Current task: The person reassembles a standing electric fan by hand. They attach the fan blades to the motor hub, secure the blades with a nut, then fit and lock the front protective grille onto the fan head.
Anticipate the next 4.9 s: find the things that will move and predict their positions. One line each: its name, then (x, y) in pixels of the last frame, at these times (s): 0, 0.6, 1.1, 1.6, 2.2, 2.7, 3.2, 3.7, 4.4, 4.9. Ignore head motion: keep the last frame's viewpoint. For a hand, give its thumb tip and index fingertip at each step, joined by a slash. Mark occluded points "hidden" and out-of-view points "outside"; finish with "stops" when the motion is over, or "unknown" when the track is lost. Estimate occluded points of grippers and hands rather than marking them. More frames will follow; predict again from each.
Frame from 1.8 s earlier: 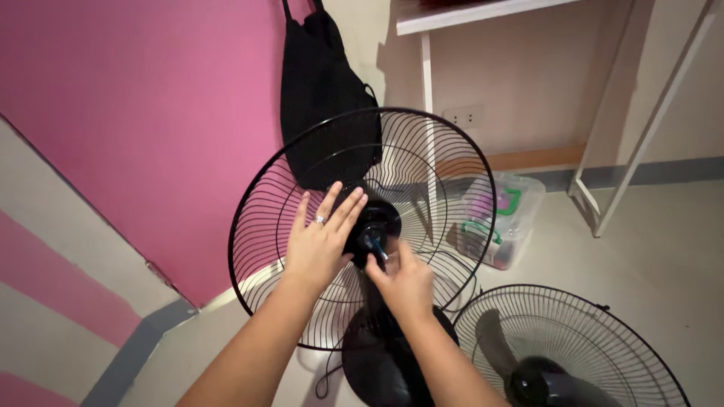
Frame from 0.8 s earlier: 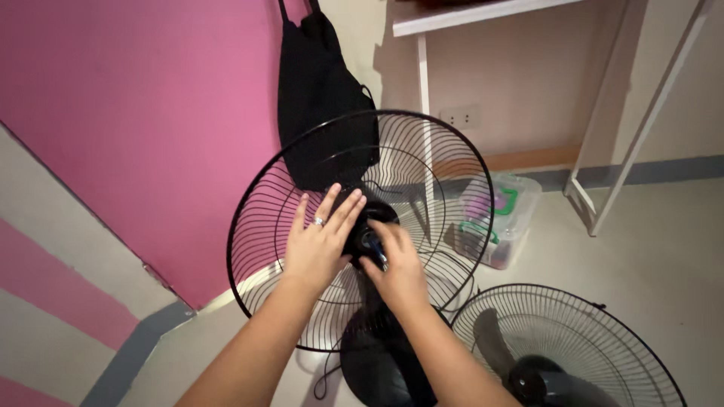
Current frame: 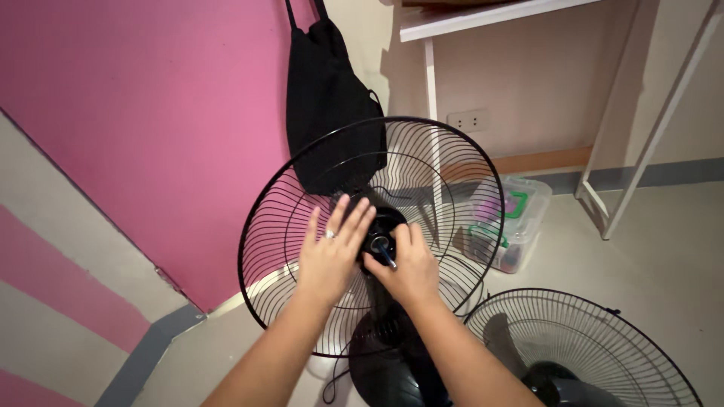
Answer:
left hand: (354, 255)/(369, 207) (373, 276)/(371, 232) (375, 265)/(382, 231) (375, 266)/(358, 240) (369, 259)/(360, 245) (366, 255)/(364, 245) (369, 252)/(366, 233) (367, 259)/(361, 232) (369, 255)/(369, 227) (372, 260)/(370, 226)
right hand: (367, 257)/(393, 235) (370, 258)/(400, 232) (375, 248)/(397, 249) (377, 259)/(396, 221) (372, 255)/(374, 225) (369, 253)/(378, 225) (375, 251)/(393, 230) (376, 255)/(391, 226) (370, 252)/(398, 236) (378, 254)/(403, 247)

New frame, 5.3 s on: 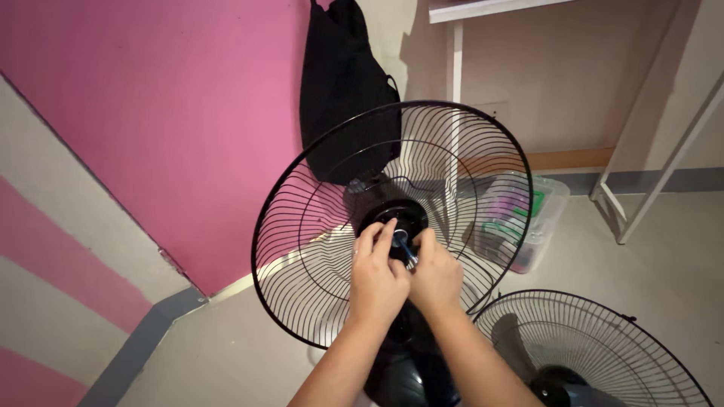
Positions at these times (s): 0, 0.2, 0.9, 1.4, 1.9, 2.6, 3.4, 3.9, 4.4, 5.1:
translucent gray three-blade fan propeller: (551, 393) (551, 393) (551, 393) (551, 393) (551, 393) (551, 393) (547, 381) (546, 369) (561, 351) (531, 324)
left hand: (392, 262)/(392, 222) (393, 258)/(393, 222) (396, 248)/(401, 222) (386, 267)/(365, 235) (426, 264)/(423, 264) (572, 333)/(565, 326) (544, 372)/(535, 370) (544, 360)/(532, 358) (558, 346)/(532, 321) (526, 280)/(506, 260)
right hand: (391, 257)/(418, 242) (389, 252)/(417, 248) (393, 249)/(411, 251) (393, 267)/(417, 271) (451, 281)/(452, 287) (574, 335)/(573, 342) (539, 388)/(542, 354) (538, 378)/(540, 354) (559, 347)/(564, 326) (514, 311)/(535, 275)

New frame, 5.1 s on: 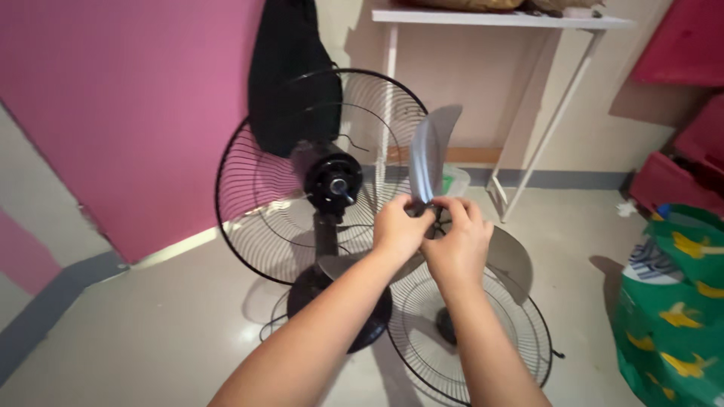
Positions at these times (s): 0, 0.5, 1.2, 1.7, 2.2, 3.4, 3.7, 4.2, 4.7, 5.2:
translucent gray three-blade fan propeller: (431, 223) (353, 188) (338, 191) (352, 202) (358, 204) (346, 199) stops
left hand: (432, 211)/(420, 202) (346, 173)/(339, 160) (336, 179)/(327, 165) (350, 189)/(342, 174) (355, 193)/(345, 178) (344, 194)/(335, 177) (344, 194)/(334, 177) (344, 195)/(335, 177) (345, 194)/(336, 177) (352, 191)/(327, 145)
right hand: (423, 228)/(436, 200) (345, 212)/(369, 168) (329, 211)/(352, 173) (340, 217)/(365, 181) (347, 220)/(373, 186) (336, 214)/(361, 182) (336, 211)/(360, 181) (335, 211)/(360, 181) (338, 215)/(360, 181) (367, 213)/(380, 185)

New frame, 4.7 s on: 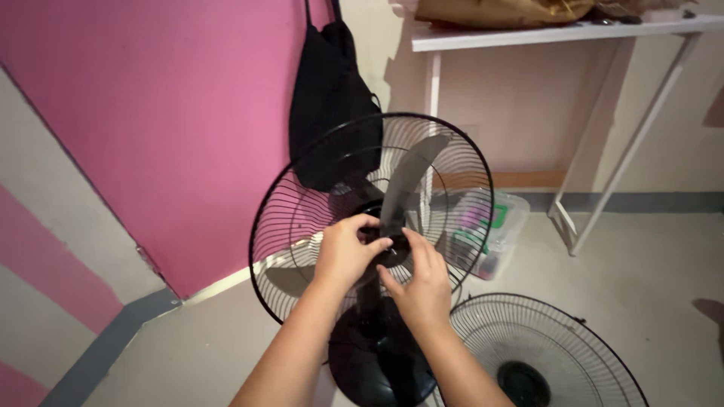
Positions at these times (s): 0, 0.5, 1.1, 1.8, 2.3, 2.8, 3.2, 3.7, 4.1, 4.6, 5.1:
small black blade cap nut: hidden outside outside outside outside (538, 363) (522, 264) (423, 252) (411, 256) (400, 255) (403, 256)
left hand: (389, 243)/(379, 223) (398, 244)/(368, 194) (534, 266)/(541, 250) (533, 357)/(538, 348) (531, 365)/(534, 358) (527, 360)/(527, 349) (520, 274)/(522, 250) (401, 255)/(406, 241) (376, 254)/(376, 237) (391, 250)/(374, 235) (388, 248)/(381, 227)
right hand: (382, 268)/(407, 230) (415, 269)/(430, 236) (530, 277)/(535, 260) (551, 374)/(551, 375) outside/(547, 403) (528, 370)/(532, 356) (512, 270)/(521, 255) (421, 266)/(432, 240) (407, 268)/(416, 243) (407, 268)/(411, 245) (406, 270)/(409, 246)

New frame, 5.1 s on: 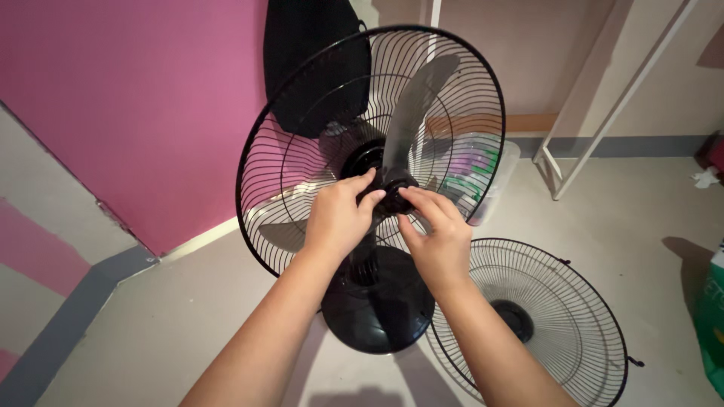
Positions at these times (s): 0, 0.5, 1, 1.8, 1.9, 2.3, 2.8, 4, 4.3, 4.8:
right hand: (401, 214)/(405, 187) (391, 206)/(421, 212) (411, 190)/(421, 201) (396, 198)/(419, 205) (403, 192)/(419, 218) (413, 189)/(420, 182) (407, 205)/(415, 190) (411, 189)/(422, 198) (395, 216)/(412, 194) (395, 203)/(416, 210)

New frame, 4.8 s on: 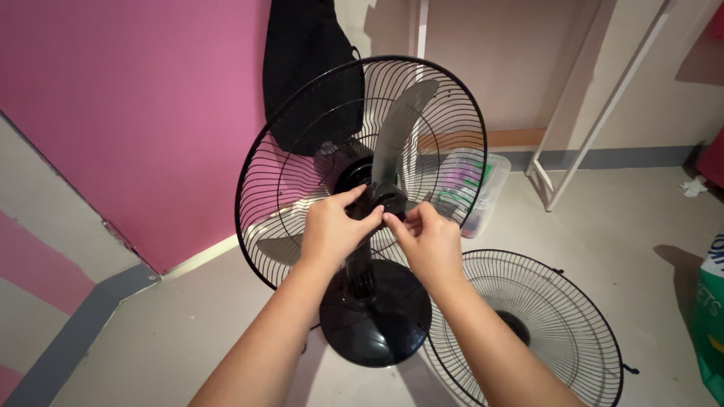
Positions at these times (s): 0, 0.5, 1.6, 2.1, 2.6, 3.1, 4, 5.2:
left hand: (383, 210)/(362, 185) (390, 224)/(368, 185) (392, 220)/(366, 187) (393, 225)/(364, 187) (391, 225)/(368, 189) (394, 223)/(365, 189) (392, 232)/(360, 185) (393, 237)/(360, 184)
right hand: (387, 216)/(408, 222) (401, 204)/(399, 235) (394, 221)/(409, 206) (393, 218)/(407, 211) (396, 229)/(394, 210) (401, 211)/(406, 216) (422, 211)/(417, 197) (406, 225)/(399, 208)

